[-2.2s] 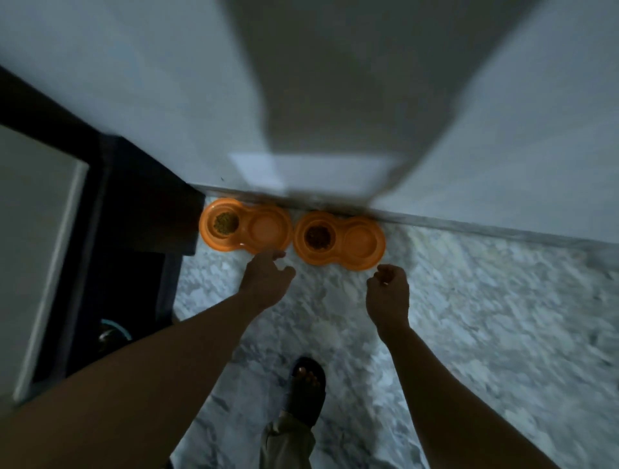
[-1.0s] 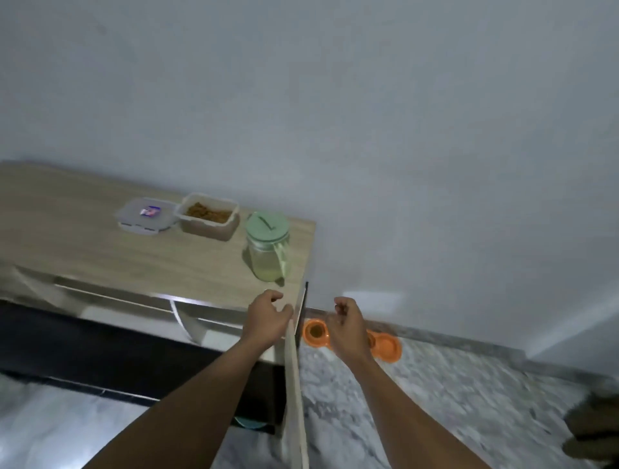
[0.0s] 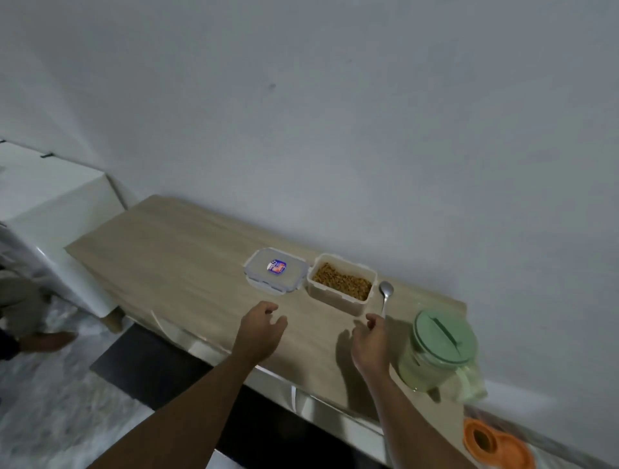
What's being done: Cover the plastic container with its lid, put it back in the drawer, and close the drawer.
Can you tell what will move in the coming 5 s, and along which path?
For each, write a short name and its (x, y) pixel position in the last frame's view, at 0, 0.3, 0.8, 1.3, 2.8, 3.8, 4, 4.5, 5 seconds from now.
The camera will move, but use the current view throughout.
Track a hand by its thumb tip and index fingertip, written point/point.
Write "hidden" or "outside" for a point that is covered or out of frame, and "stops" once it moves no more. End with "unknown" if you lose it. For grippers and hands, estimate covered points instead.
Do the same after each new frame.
clear plastic container of cat food: (341, 284) (341, 284) (340, 283) (343, 285) (274, 319) (282, 317) (280, 319) stops
clear lid with blue rim and label: (276, 269) (276, 269) (276, 269) (276, 269) (276, 269) (276, 269) (276, 269) (275, 268) (283, 245)
metal spoon: (385, 300) (385, 300) (380, 304) (370, 319) (270, 314) (264, 309) stops
left hand: (281, 320)/(275, 310) (289, 297)/(283, 292) (311, 273)/(309, 282) (313, 277)/(311, 284) (240, 313)/(241, 322) (250, 294)/(256, 301) (251, 291)/(254, 292) (254, 294)/(259, 300) (251, 291)/(257, 292)
right hand: (361, 325)/(364, 318) (374, 318)/(379, 314) (372, 323)/(369, 318) (365, 322)/(367, 331) (281, 319)/(289, 320) (279, 290)/(288, 288) (282, 280)/(292, 286) (290, 275)/(305, 274) (305, 245)/(310, 245)

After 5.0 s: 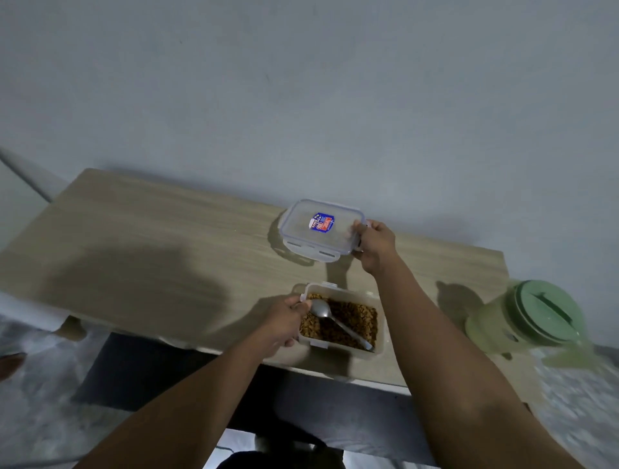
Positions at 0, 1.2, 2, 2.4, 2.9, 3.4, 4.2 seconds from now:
clear lid with blue rim and label: (322, 227) (345, 320) stops
left hand: (307, 298)/(311, 296) (301, 308)/(298, 312) (298, 309)/(301, 286) (311, 313)/(299, 287) (312, 311)/(304, 300) (309, 318)/(307, 304) (333, 358)/(336, 273)
right hand: (352, 225)/(358, 224) (386, 310)/(390, 311) (383, 312)/(388, 311) (382, 313)/(387, 312) (382, 311)/(396, 308) (380, 313)/(396, 312) (352, 330)/(380, 277)

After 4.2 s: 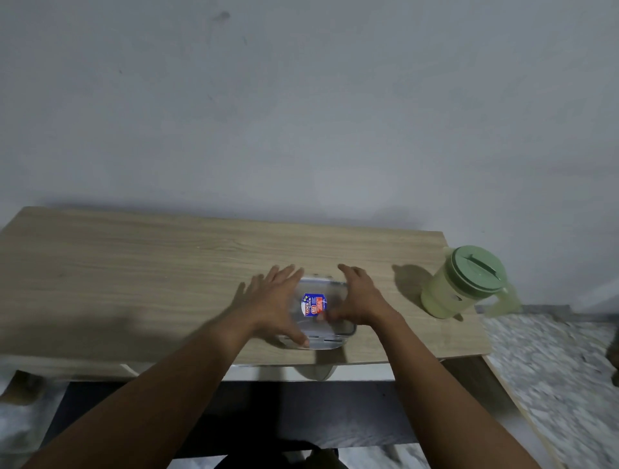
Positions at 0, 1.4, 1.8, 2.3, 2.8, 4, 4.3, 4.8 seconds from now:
clear plastic container of cat food: (313, 315) (311, 311) (313, 311) (317, 317) (382, 382) (396, 380) hidden hidden
clear lid with blue rim and label: (313, 309) (311, 306) (313, 307) (317, 312) (382, 375) (395, 376) hidden hidden
left hand: (307, 342)/(300, 267) (305, 343)/(307, 273) (308, 341)/(301, 267) (312, 349)/(293, 307) (386, 428)/(351, 361) (383, 376)/(368, 374) unknown
right hand: (321, 315)/(340, 265) (311, 343)/(320, 268) (302, 340)/(322, 270) (350, 306)/(337, 313) (419, 370)/(405, 370) (419, 374)/(417, 375) unknown

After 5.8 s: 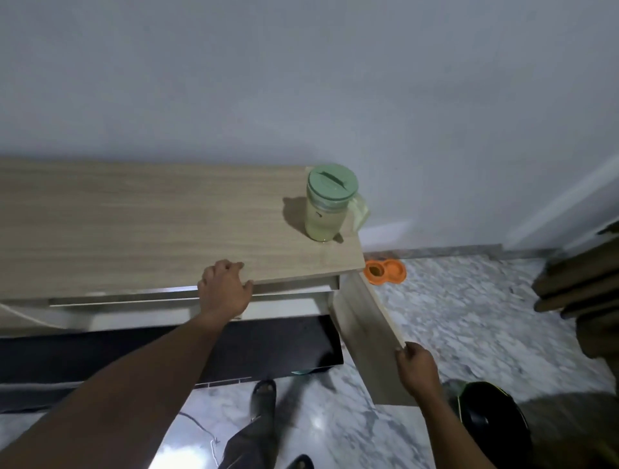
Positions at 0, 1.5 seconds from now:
light wood cabinet door: (372, 338) (298, 288)
left hand: (251, 280)/(241, 265) (235, 267)/(221, 238)
right hand: (399, 348)/(402, 353) (295, 264)/(282, 268)

